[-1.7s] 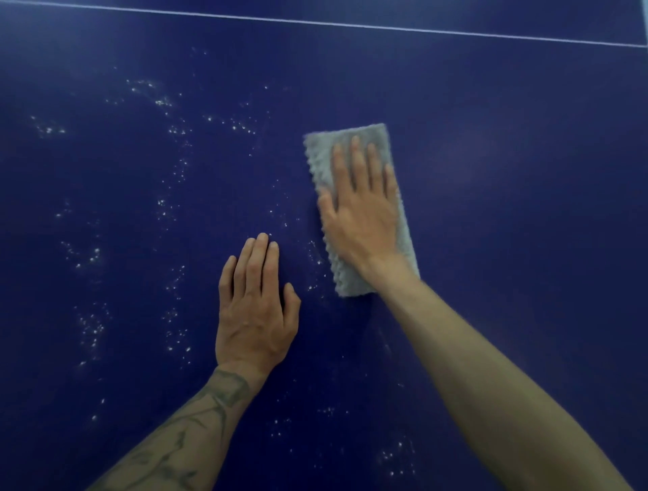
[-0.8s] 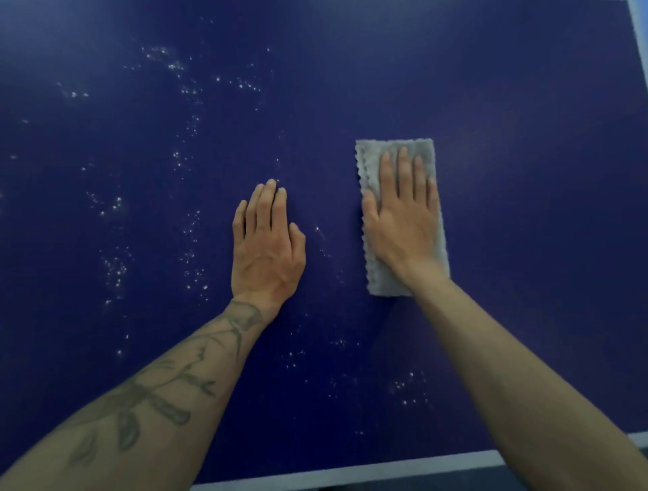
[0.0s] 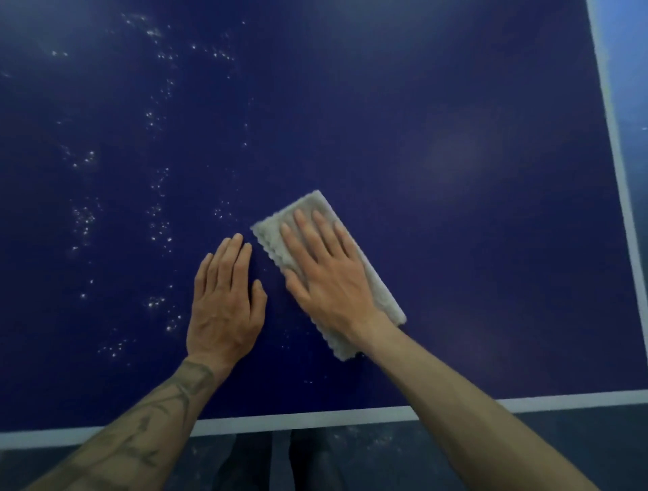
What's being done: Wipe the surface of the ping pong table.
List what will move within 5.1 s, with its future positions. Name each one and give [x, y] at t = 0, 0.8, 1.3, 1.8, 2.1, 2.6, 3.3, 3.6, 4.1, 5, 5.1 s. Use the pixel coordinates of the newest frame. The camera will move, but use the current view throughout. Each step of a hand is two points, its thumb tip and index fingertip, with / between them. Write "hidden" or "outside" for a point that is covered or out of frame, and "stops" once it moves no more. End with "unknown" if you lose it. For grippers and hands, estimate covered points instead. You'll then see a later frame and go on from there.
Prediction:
light gray cleaning cloth: [330, 275] [380, 274] [380, 310] [407, 336] [380, 356] [323, 352] [283, 336] [213, 346] [182, 321] [191, 243] [171, 269]
left hand: [251, 281]/[239, 246] [253, 279]/[242, 244] [241, 290]/[234, 256] [218, 317]/[211, 278] [218, 319]/[212, 278] [220, 318]/[212, 278] [147, 288]/[142, 249] [118, 270]/[114, 232] [112, 268]/[114, 232] [99, 245]/[97, 210] [93, 225]/[87, 192]
right hand: [292, 265]/[292, 220] [347, 251]/[366, 210] [350, 284]/[372, 242] [376, 309]/[395, 266] [345, 344]/[350, 297] [290, 336]/[300, 290] [258, 305]/[285, 266] [187, 316]/[213, 274] [155, 297]/[173, 253] [164, 219]/[187, 177] [141, 249]/[155, 204]

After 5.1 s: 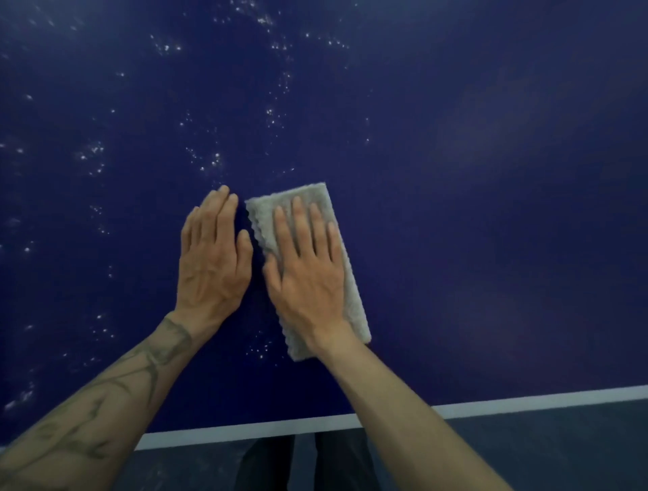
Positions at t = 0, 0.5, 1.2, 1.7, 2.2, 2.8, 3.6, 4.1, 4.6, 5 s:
light gray cleaning cloth: [309, 271] [335, 224] [374, 147] [373, 121] [368, 90] [353, 30] [292, 96] [278, 137] [257, 161] [275, 148]
left hand: [235, 231]/[224, 197] [255, 161]/[241, 126] [255, 162]/[240, 126] [255, 162]/[240, 126] [255, 162]/[240, 127] [255, 163]/[241, 128] [255, 163]/[240, 126] [219, 180]/[200, 141] [200, 206]/[179, 169] [201, 204]/[180, 169]
right hand: [278, 253]/[290, 207] [305, 206]/[311, 161] [342, 127]/[355, 83] [343, 99]/[355, 57] [334, 68]/[350, 24] [320, 1]/outside [252, 88]/[248, 41] [239, 126]/[239, 79] [218, 148]/[220, 100] [237, 128]/[252, 82]

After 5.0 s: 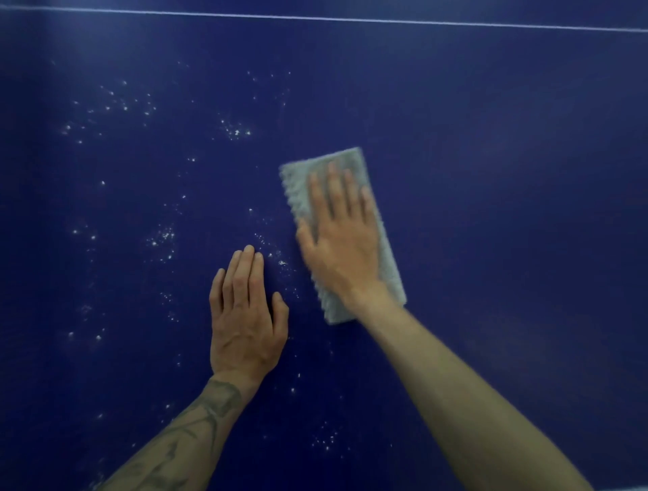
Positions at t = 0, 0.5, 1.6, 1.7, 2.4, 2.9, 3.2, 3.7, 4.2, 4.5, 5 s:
light gray cleaning cloth: [343, 236] [359, 255] [350, 326] [344, 365] [409, 371] [405, 404] [350, 400] [347, 417] [369, 430] [372, 481] [338, 483]
left hand: [268, 292]/[249, 256] [268, 292]/[248, 256] [268, 296]/[249, 261] [265, 314]/[245, 278] [263, 379]/[245, 339] [263, 378]/[245, 339] [254, 381]/[245, 341] [240, 434]/[228, 391] [241, 437]/[228, 393] [242, 438]/[229, 395] [218, 447]/[211, 402]
right hand: [307, 217]/[322, 171] [328, 230]/[349, 187] [319, 306]/[336, 261] [310, 347]/[318, 300] [374, 346]/[391, 302] [367, 382]/[378, 336] [315, 380]/[330, 333] [312, 397]/[332, 349] [334, 402]/[363, 360] [338, 460]/[358, 416] [305, 461]/[323, 417]

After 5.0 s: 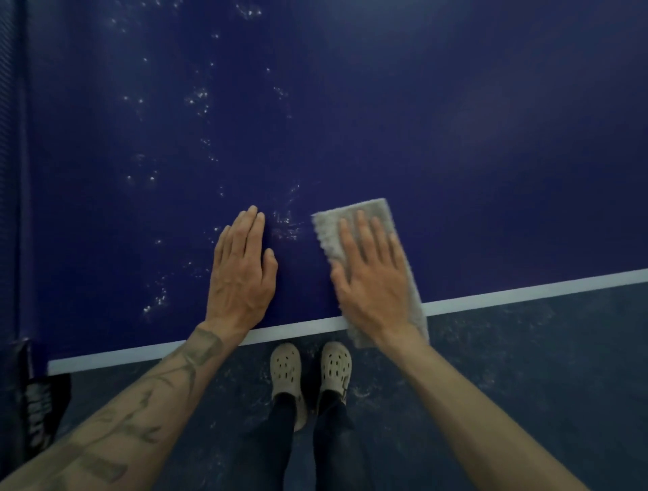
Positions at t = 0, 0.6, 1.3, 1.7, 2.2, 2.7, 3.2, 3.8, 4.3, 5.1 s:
light gray cleaning cloth: [372, 273] [342, 267] [294, 180] [323, 150] [324, 103] [309, 74] [295, 49] outside outside [216, 43]
left hand: [264, 249]/[253, 215] [213, 204]/[202, 171] [210, 204]/[202, 170] [207, 197]/[200, 166] [198, 118]/[179, 91] [197, 119]/[179, 93] [199, 121]/[181, 96] stops
right hand: [340, 260]/[351, 218] [315, 241]/[337, 204] [272, 155]/[297, 119] [299, 126]/[321, 89] [296, 81]/[314, 44] [280, 56]/[293, 18] [265, 31]/outside outside outside [178, 37]/outside

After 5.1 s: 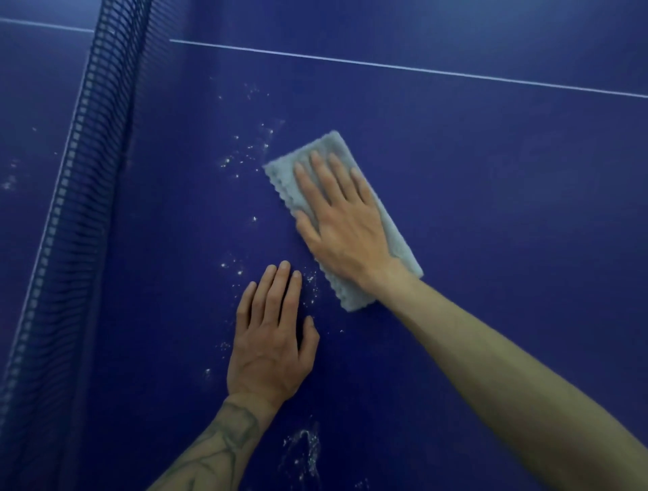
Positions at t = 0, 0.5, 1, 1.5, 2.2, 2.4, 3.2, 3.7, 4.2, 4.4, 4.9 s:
light gray cleaning cloth: [343, 221] [338, 259] [307, 321] [298, 349] [358, 404] [373, 362] [329, 469] outside outside outside outside
left hand: [301, 316]/[287, 273] [290, 325]/[279, 283] [244, 358]/[226, 314] [245, 356]/[226, 314] [240, 358]/[227, 313] [240, 358]/[228, 314] [219, 482]/[207, 431] [217, 484]/[207, 433] [216, 485]/[205, 435] stops
right hand: [302, 209]/[306, 159] [298, 244]/[306, 195] [268, 306]/[276, 256] [264, 330]/[274, 280] [325, 374]/[342, 327] [343, 328]/[377, 286] [288, 448]/[296, 395] outside/[286, 438] outside/[290, 451] outside/[393, 462] outside/[358, 466]

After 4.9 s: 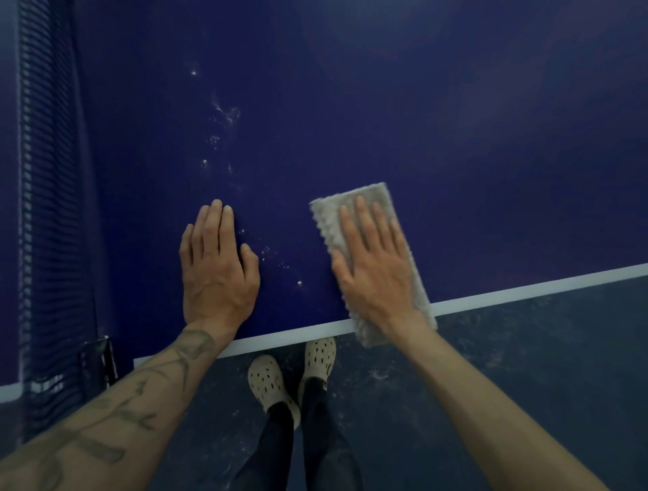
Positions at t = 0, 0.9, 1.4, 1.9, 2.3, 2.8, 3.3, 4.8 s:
light gray cleaning cloth: [374, 264] [256, 286] [245, 235] [244, 122] [272, 50] outside outside outside
left hand: [238, 245]/[218, 209] [166, 245]/[149, 209] [168, 245]/[150, 210] [153, 147]/[131, 114] [154, 105]/[129, 76] [156, 107]/[131, 77] stops
right hand: [337, 249]/[351, 206] [223, 271]/[231, 225] [210, 214]/[221, 167] [210, 98]/[224, 52] [243, 25]/outside outside outside [129, 11]/outside

